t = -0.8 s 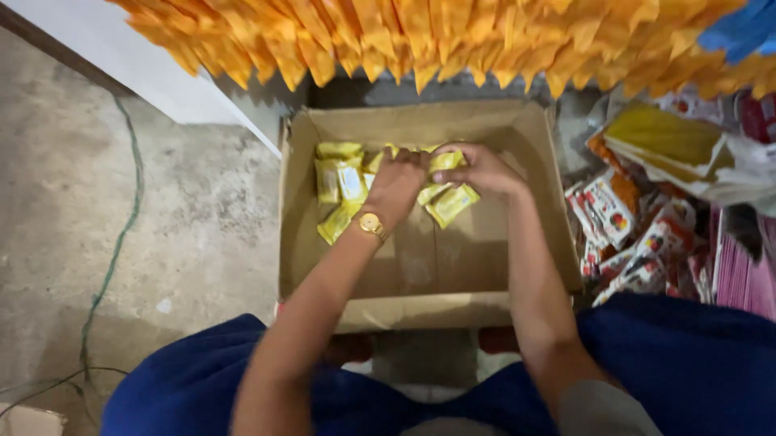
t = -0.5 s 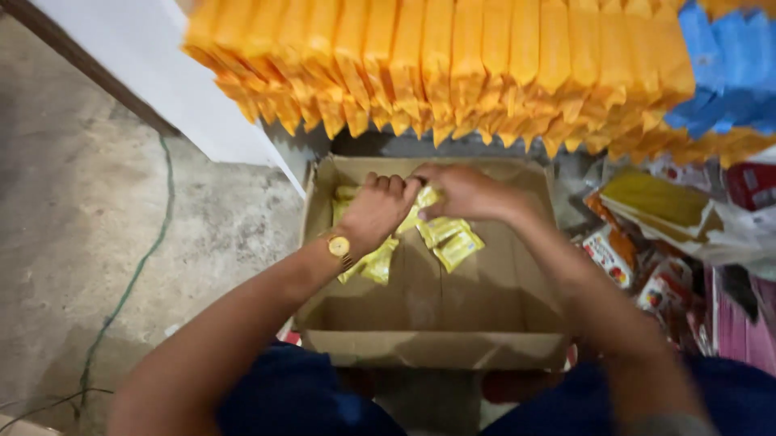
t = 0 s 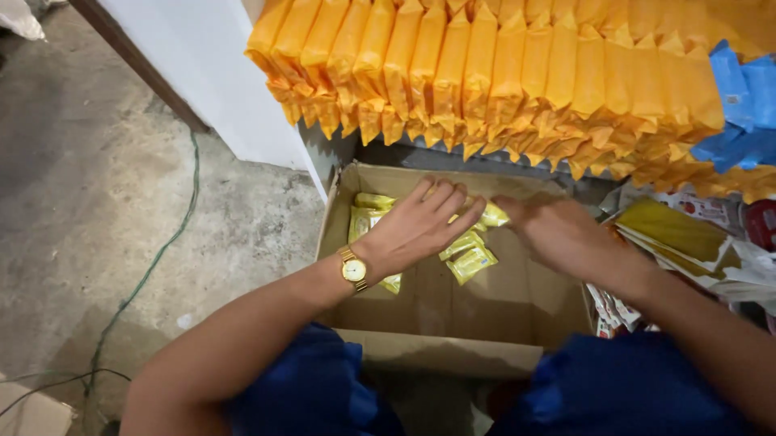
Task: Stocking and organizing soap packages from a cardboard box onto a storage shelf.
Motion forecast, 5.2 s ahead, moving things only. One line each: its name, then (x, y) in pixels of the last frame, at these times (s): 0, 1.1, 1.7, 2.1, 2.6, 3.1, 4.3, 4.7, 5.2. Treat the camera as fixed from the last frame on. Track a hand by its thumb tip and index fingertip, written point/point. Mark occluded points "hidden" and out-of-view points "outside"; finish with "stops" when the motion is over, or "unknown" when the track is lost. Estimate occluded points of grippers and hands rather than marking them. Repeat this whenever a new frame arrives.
bunch of yellow soap packets: (487, 214) (495, 226) (492, 228) (487, 235) (484, 242) (489, 249) (489, 248) (488, 249) (486, 237)
left hand: (447, 223)/(479, 194) (449, 239)/(458, 225) (453, 234)/(468, 207) (445, 241)/(447, 229) (445, 245)/(451, 227) (463, 248)/(472, 224) (455, 248)/(466, 227) (459, 249)/(471, 227) (453, 240)/(455, 221)
right hand: (536, 229)/(507, 198) (530, 243)/(505, 211) (512, 241)/(505, 215) (513, 249)/(502, 220) (503, 258)/(499, 229) (499, 258)/(507, 244) (513, 251)/(512, 241) (497, 259)/(491, 225) (517, 248)/(502, 217)

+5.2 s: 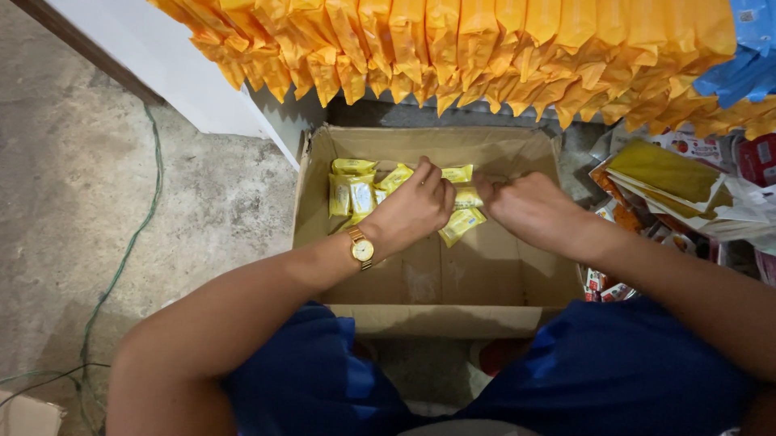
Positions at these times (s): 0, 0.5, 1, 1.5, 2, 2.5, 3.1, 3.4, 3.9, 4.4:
bunch of yellow soap packets: (467, 196) (467, 198) (466, 206) (470, 206) (472, 212) (470, 205) (473, 210) (473, 211) (469, 207) (466, 189)
left hand: (432, 202)/(433, 181) (426, 206)/(423, 198) (433, 213)/(430, 207) (439, 207)/(439, 190) (444, 208)/(450, 188) (436, 203)/(436, 190) (439, 207)/(436, 199) (439, 207)/(437, 199) (439, 206)/(432, 192) (433, 204)/(431, 191)
right hand: (501, 205)/(483, 173) (508, 201)/(490, 174) (477, 231)/(473, 198) (487, 214)/(486, 193) (476, 226)/(480, 194) (484, 212)/(488, 193) (486, 227)/(484, 199) (489, 230)/(483, 199) (483, 225)/(479, 193) (489, 199)/(489, 172)

